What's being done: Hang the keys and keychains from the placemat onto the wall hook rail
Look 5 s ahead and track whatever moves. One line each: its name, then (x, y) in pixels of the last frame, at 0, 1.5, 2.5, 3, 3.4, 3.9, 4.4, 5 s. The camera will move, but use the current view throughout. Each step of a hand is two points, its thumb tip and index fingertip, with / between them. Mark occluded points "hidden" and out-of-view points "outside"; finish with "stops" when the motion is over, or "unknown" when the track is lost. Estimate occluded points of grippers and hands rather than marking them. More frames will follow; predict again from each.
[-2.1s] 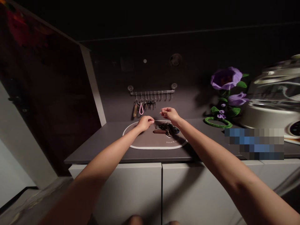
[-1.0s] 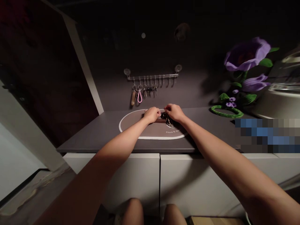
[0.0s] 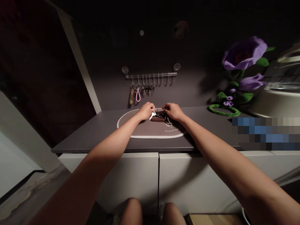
bunch of silver keys: (153, 116) (157, 108) (161, 95) (158, 89) stops
left hand: (153, 109)/(155, 111) (156, 102)/(154, 102) (153, 101)/(154, 101) (152, 103)/(154, 104) (152, 103)/(154, 104) (152, 104)/(154, 105) (155, 106)/(156, 106) (162, 117)/(163, 116)
right hand: (165, 109)/(162, 109) (160, 104)/(158, 104) (162, 87)/(164, 89) (161, 82)/(161, 82) (160, 82)/(160, 83) (161, 86)/(161, 86) (161, 90)/(161, 86) (165, 107)/(164, 106)

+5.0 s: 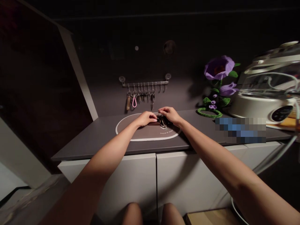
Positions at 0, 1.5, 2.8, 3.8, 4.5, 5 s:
brown leather keychain with black key: (154, 123) (145, 110) (161, 109) (158, 101) (156, 99) (156, 100)
left hand: (157, 121)/(158, 120) (145, 104)/(147, 105) (153, 112)/(152, 113) stops
right hand: (160, 111)/(158, 111) (157, 114)/(156, 112) (163, 104)/(164, 105) (160, 91)/(160, 93) (158, 89)/(158, 90) (159, 91)/(159, 92)

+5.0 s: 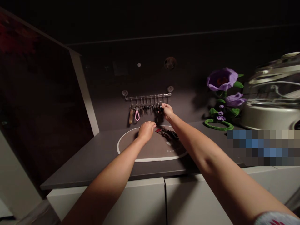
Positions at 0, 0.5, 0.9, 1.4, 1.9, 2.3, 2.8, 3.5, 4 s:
keychain with red tag and dark green loop: (169, 134) (169, 134) (169, 134) (169, 135) (168, 137) (169, 137) (169, 138) (163, 133) (159, 132)
left hand: (154, 126)/(156, 127) (156, 126)/(157, 127) (159, 129)/(161, 129) (160, 131)/(163, 130) (159, 134)/(161, 133) (160, 133)/(160, 133) (159, 131)/(159, 133) (159, 123)/(159, 125) (158, 118)/(157, 120)
right hand: (162, 104)/(162, 104) (161, 105)/(161, 107) (164, 114)/(164, 112) (167, 127)/(167, 128) (165, 128)/(166, 130) (165, 129)/(165, 130) (163, 129)/(164, 130) (163, 125)/(161, 123) (161, 127)/(159, 120)

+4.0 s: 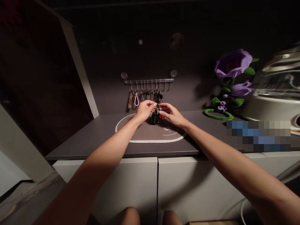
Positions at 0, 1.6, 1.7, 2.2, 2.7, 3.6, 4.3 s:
keychain with red tag and dark green loop: (157, 116) (166, 98) (166, 98) (164, 97) (165, 98) hidden (166, 99)
left hand: (157, 103)/(156, 105) (157, 109)/(158, 111) (157, 109)/(158, 111) (157, 109)/(158, 111) (157, 109)/(158, 111) (156, 110)/(158, 112) (156, 113)/(158, 114)
right hand: (160, 113)/(159, 105) (170, 85)/(170, 91) stops

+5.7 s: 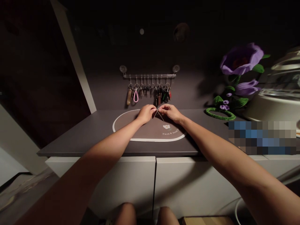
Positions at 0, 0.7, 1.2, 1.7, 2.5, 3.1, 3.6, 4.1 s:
keys with small red piece: (157, 113) (158, 110) (164, 105) (175, 90) (174, 93) (172, 91) stops
left hand: (155, 109)/(157, 110) (157, 106)/(157, 107) (159, 107)/(160, 105) (159, 109)/(161, 109) (158, 110)/(160, 108) (156, 109)/(146, 90) (139, 127)/(128, 100) (133, 104)/(125, 94)
right hand: (158, 110)/(159, 110) (160, 107)/(160, 108) (166, 101)/(167, 102) (176, 83)/(177, 86) (175, 87)/(175, 89) (167, 99)/(174, 88) (160, 124)/(171, 99) (167, 99)/(178, 88)

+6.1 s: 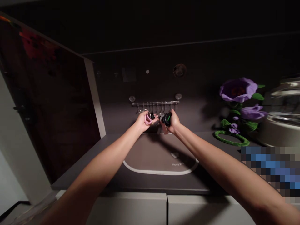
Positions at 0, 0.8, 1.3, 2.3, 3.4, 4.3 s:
pink loop keychain: (148, 119) (139, 152) stops
cluster of small keys: (153, 117) (142, 145) (142, 145) (142, 145) (139, 143) (137, 140)
left hand: (148, 111)/(150, 112) (129, 144)/(141, 142) (137, 129)/(134, 143) (138, 131)/(137, 138) (139, 137)/(138, 137) (135, 129)/(132, 130)

